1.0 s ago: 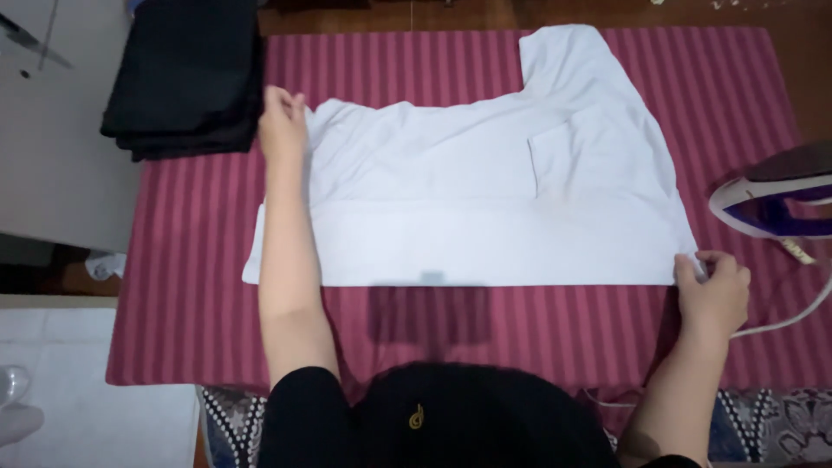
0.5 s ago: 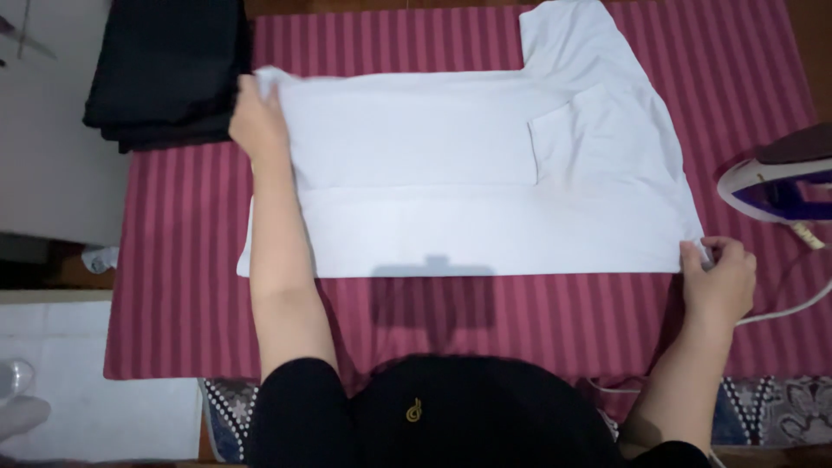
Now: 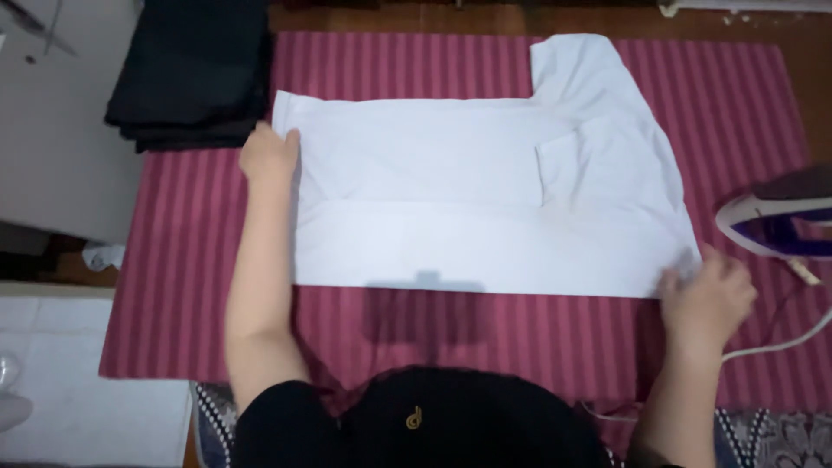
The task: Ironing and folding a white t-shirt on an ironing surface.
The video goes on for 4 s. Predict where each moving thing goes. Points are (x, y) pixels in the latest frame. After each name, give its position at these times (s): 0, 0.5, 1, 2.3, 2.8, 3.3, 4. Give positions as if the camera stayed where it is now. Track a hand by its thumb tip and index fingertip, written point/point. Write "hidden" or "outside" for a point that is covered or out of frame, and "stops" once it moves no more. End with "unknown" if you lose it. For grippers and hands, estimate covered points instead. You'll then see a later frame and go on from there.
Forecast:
white t-shirt: (487, 198) (488, 204) (483, 208) (474, 187) (476, 189) (482, 182) (471, 169)
left hand: (291, 129)/(264, 127) (281, 150)/(269, 142) (303, 110)/(295, 106) (297, 90)/(285, 74) (340, 95)/(341, 84) (342, 82)/(329, 82) (285, 199)/(278, 185)
right hand: (666, 269)/(696, 253) (510, 122)/(506, 103) (549, 84)/(552, 82) (448, 146)/(462, 110) (458, 88)/(453, 83) (429, 82)/(437, 81) (451, 188)/(454, 184)

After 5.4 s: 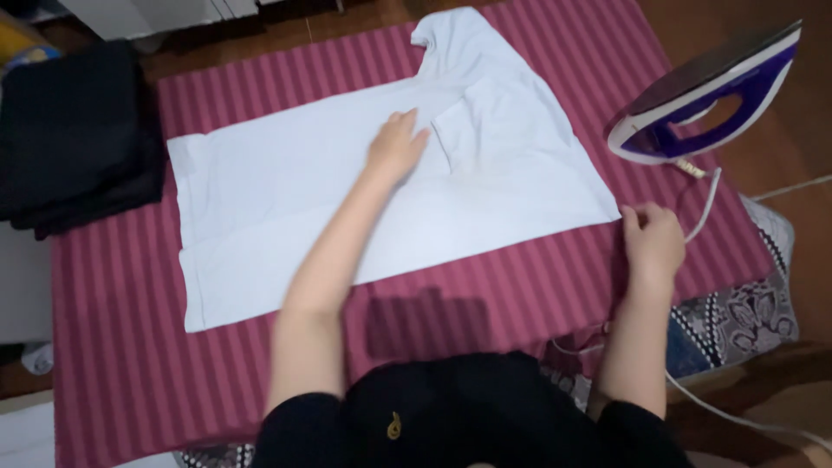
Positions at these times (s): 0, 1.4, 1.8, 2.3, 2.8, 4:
left hand: (426, 133)/(413, 113) (489, 90)/(473, 75) (517, 134)/(516, 97) (490, 133)/(482, 94) (453, 102)/(437, 97) (507, 86)/(495, 48)

